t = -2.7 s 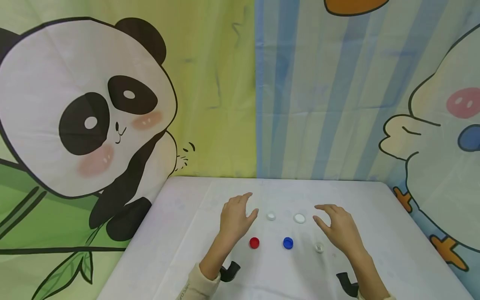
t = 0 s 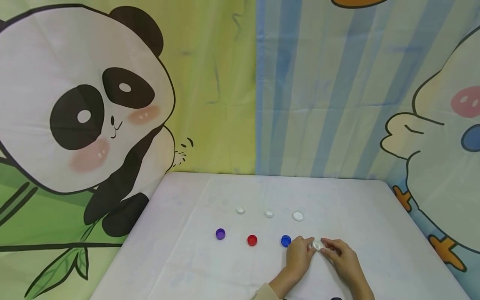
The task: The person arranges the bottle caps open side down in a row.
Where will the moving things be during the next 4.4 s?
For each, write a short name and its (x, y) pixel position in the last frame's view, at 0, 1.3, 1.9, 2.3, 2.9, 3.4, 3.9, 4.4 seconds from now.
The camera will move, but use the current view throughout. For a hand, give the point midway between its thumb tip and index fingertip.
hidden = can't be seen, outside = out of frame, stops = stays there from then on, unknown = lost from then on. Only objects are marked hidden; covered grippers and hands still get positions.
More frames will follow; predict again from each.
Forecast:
white bottle cap with printed top: (317, 245) (316, 238) (306, 236) (302, 236) (300, 235) stops
left hand: (314, 245) (315, 239) (303, 239) (298, 238) (295, 236) (293, 237) (294, 238) (291, 234)
right hand: (322, 247) (321, 241) (310, 239) (305, 239) (302, 238) stops

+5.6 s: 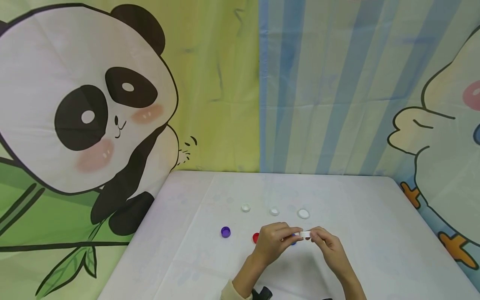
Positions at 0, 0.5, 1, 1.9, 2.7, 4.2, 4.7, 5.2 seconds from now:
white bottle cap with printed top: (305, 234) (304, 235) (306, 234) (312, 235) (330, 237) (329, 241) stops
left hand: (301, 236) (301, 237) (302, 236) (308, 238) (328, 237) (325, 237) (286, 216) (287, 235)
right hand: (308, 237) (308, 237) (308, 237) (314, 237) (333, 239) (332, 239) (312, 232) (295, 237)

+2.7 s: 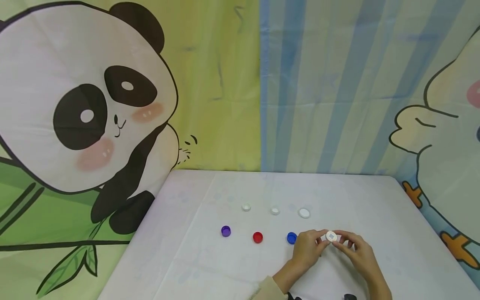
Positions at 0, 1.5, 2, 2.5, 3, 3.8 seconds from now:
left hand: (329, 237) (325, 237) (286, 215) (287, 234) stops
right hand: (334, 239) (332, 239) (312, 232) (295, 236) (294, 240) (293, 236)

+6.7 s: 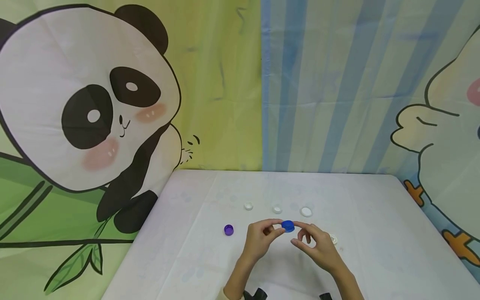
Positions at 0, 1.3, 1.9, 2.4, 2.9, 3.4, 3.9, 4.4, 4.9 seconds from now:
blue bottle cap: (288, 226) (292, 233) (291, 233) (291, 231) (294, 231) (295, 236) stops
left hand: (283, 228) (287, 234) (286, 235) (288, 233) (290, 232) (292, 237) (292, 238) (291, 238) (265, 229)

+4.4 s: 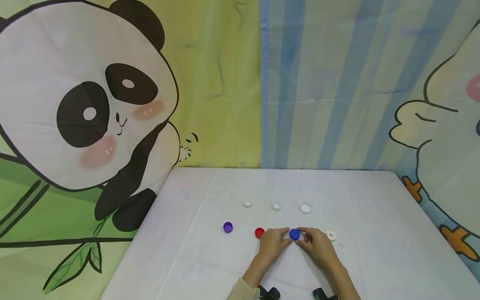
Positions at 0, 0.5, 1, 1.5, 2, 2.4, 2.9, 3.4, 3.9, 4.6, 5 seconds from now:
red bottle cap: (259, 233) (259, 233) (259, 233) (259, 233) (261, 232) (266, 226) (275, 227) stops
left hand: (290, 235) (264, 227) (255, 233) (255, 233) (258, 232) (262, 228) (270, 230) (274, 231) stops
right hand: (296, 237) (288, 224) (263, 233) (261, 235) (261, 234) (266, 230) (276, 231) (279, 234) (279, 235) (278, 236) (281, 234)

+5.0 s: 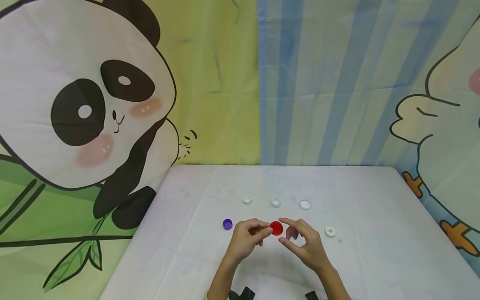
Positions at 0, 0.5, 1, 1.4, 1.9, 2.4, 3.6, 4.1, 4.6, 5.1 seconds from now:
red bottle cap: (276, 227) (280, 230) (281, 234) (281, 234) (282, 230) (277, 229) (258, 225) (259, 228) (259, 229) hidden
left hand: (271, 231) (274, 233) (275, 235) (275, 236) (275, 233) (272, 232) (254, 227) (255, 229) (251, 228) (229, 214)
right hand: (280, 231) (284, 233) (282, 233) (282, 233) (283, 232) (278, 232) (257, 227) (259, 229) (258, 229) (241, 224)

